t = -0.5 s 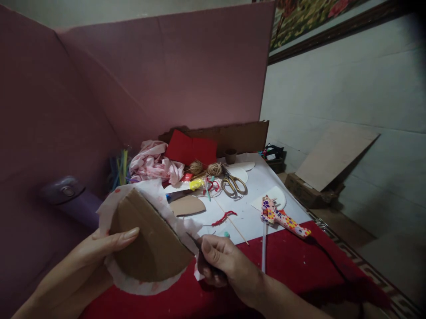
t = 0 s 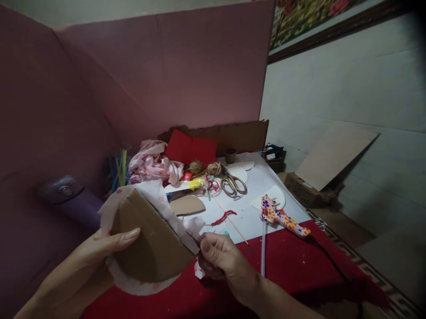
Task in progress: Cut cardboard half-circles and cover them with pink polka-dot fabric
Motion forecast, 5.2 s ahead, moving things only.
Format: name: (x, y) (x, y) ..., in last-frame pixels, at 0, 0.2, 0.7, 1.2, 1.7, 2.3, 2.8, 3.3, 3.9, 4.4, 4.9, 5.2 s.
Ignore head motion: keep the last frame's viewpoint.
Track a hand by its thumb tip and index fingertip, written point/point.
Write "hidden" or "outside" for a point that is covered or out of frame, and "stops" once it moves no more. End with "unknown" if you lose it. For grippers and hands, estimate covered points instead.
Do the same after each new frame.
small dark thread snips: (202, 249) (201, 244) (202, 252) (204, 251) (204, 249) (202, 242) (198, 239) (201, 237) (202, 238) (202, 236) (202, 242) (200, 244)
left hand: (142, 233)/(146, 207) (140, 231)/(148, 203) (137, 230)/(144, 203) (142, 228)/(148, 202) (144, 228)/(152, 208) (144, 230)/(151, 208) (148, 230)/(155, 210) (148, 230)/(151, 202) (146, 231)/(148, 202) (147, 231)/(148, 202) (141, 234)/(147, 207) (145, 236)/(151, 210)
right hand: (204, 240)/(206, 258) (205, 237)/(205, 258) (206, 243)/(201, 264) (209, 243)/(203, 264) (208, 238)/(212, 264) (206, 240)/(204, 253) (199, 243)/(202, 253) (198, 241)/(195, 248) (201, 241)/(201, 248) (205, 236)/(204, 250) (204, 243)/(203, 254) (201, 246)/(199, 255)

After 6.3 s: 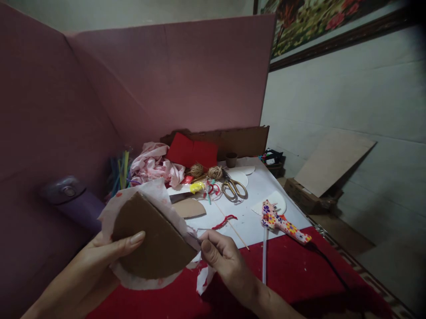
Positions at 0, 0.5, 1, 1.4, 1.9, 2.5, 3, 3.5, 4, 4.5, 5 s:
cardboard half-circle backed with pink polka-dot fabric: (150, 237) (154, 240) (151, 237) (155, 240) (153, 241) (154, 242) (154, 242) (156, 243) (157, 242) (158, 241) (161, 243)
small dark thread snips: (200, 242) (196, 241) (196, 238) (196, 236) (195, 237) (195, 238) (195, 236) (196, 236) (196, 234) (199, 233) (201, 227)
left hand: (142, 235)/(145, 206) (147, 236)/(151, 209) (144, 234)/(148, 206) (151, 237)/(153, 206) (147, 236)/(150, 207) (147, 239)/(153, 210) (149, 240)/(155, 211) (149, 239)/(157, 209) (151, 235)/(156, 208) (153, 235)/(160, 209) (157, 236)/(163, 209)
right hand: (202, 240)/(202, 255) (198, 239)/(196, 251) (197, 238)/(195, 252) (198, 235)/(197, 248) (195, 239)/(193, 248) (194, 240)/(192, 247) (193, 238)/(193, 250) (193, 238)/(191, 248) (196, 237)/(192, 245) (200, 233)/(195, 245) (205, 227)/(197, 244)

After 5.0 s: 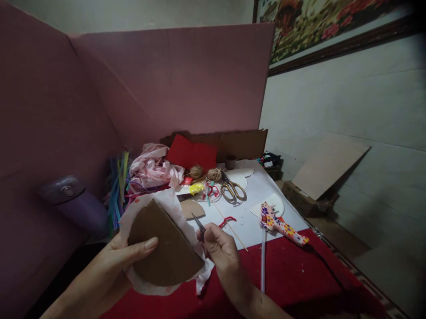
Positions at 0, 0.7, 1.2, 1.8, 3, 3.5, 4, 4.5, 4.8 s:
cardboard half-circle backed with pink polka-dot fabric: (162, 245) (167, 250) (169, 251) (171, 252) (174, 255) (172, 255) (174, 259) (173, 261) (174, 262)
left hand: (158, 237)/(164, 210) (167, 244)/(173, 223) (170, 245)/(175, 226) (172, 247)/(177, 224) (173, 257)/(183, 229) (172, 255)/(182, 225) (176, 259)/(187, 235) (174, 262)/(185, 237) (176, 263)/(187, 236)
right hand: (206, 228)/(197, 245) (195, 236)/(195, 246) (193, 235)/(191, 244) (197, 235)/(194, 246) (197, 227)/(197, 240) (200, 227)/(198, 241) stops

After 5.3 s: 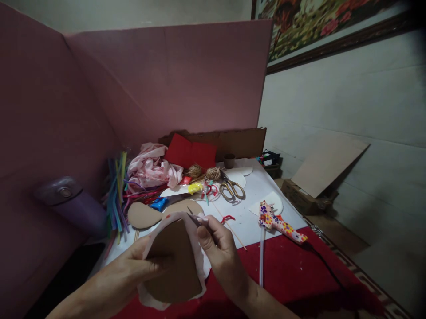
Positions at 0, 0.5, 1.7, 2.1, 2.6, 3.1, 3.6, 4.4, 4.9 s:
cardboard half-circle backed with pink polka-dot fabric: (172, 261) (171, 260) (171, 259) (176, 247) (179, 213) (169, 210) (177, 207) (150, 209) (144, 209)
small dark thread snips: (200, 222) (199, 220) (205, 217) (214, 220) (220, 198) (225, 191) (223, 210) (204, 248) (203, 244)
left hand: (174, 260)/(186, 233) (173, 262)/(186, 238) (172, 261)/(183, 235) (180, 256)/(188, 243) (157, 243)/(169, 192) unknown
right hand: (198, 226)/(195, 236) (199, 223)/(200, 236) (208, 215)/(201, 229) (190, 233)/(198, 213) (205, 205)/(209, 205) (200, 196)/(212, 194) (202, 207)/(210, 210) (210, 234)/(197, 249) (207, 229)/(196, 242)

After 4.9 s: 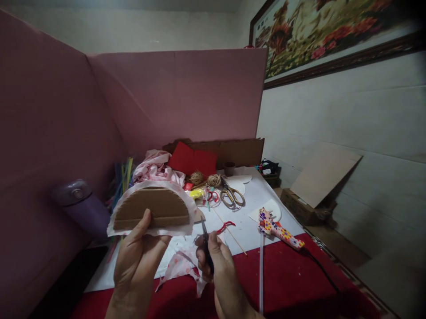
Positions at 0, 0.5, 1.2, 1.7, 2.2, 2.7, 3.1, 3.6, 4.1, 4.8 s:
cardboard half-circle backed with pink polka-dot fabric: (152, 210) (161, 211) (163, 212) (166, 214) (163, 214) (165, 214) (168, 216) (168, 217) (168, 219) (171, 226)
small dark thread snips: (207, 245) (207, 241) (208, 238) stops
left hand: (150, 214)/(145, 197) (156, 211)/(153, 196) (158, 214)/(153, 197) (160, 216)/(155, 198) (159, 217)/(158, 198) (159, 217)/(158, 197) (165, 218)/(162, 198) (164, 220)/(161, 200) (164, 224)/(160, 202) (168, 225)/(166, 205)
right hand: (212, 229)/(200, 243) (213, 225)/(204, 243) (217, 225)/(206, 245) (219, 225)/(207, 246) (218, 225)/(207, 245) (216, 226)/(207, 246) (216, 224)/(208, 243) (218, 224)/(207, 240) (217, 227)/(209, 246) (217, 227)/(212, 245)

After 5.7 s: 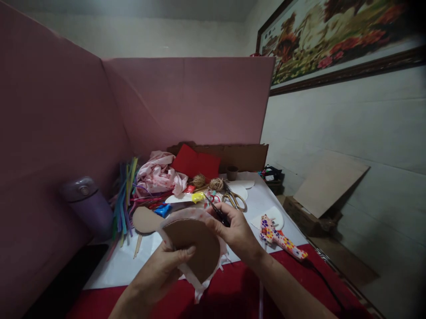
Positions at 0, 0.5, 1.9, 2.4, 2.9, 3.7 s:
cardboard half-circle backed with pink polka-dot fabric: (193, 246) (191, 252) (143, 223) hidden hidden (164, 231)
small dark thread snips: (218, 213) (208, 239) (314, 205) (248, 235) (287, 210) (246, 189)
pink polka-dot fabric offcut: (198, 291) hidden (291, 203) hidden hidden hidden
left hand: (196, 246)/(198, 230) (198, 247)/(200, 226) (151, 222)/(148, 206) unknown
right hand: (204, 220)/(207, 216) (207, 237)/(193, 231) (305, 207)/(306, 205) (248, 236)/(244, 234) (282, 210)/(280, 208) (245, 193)/(247, 190)

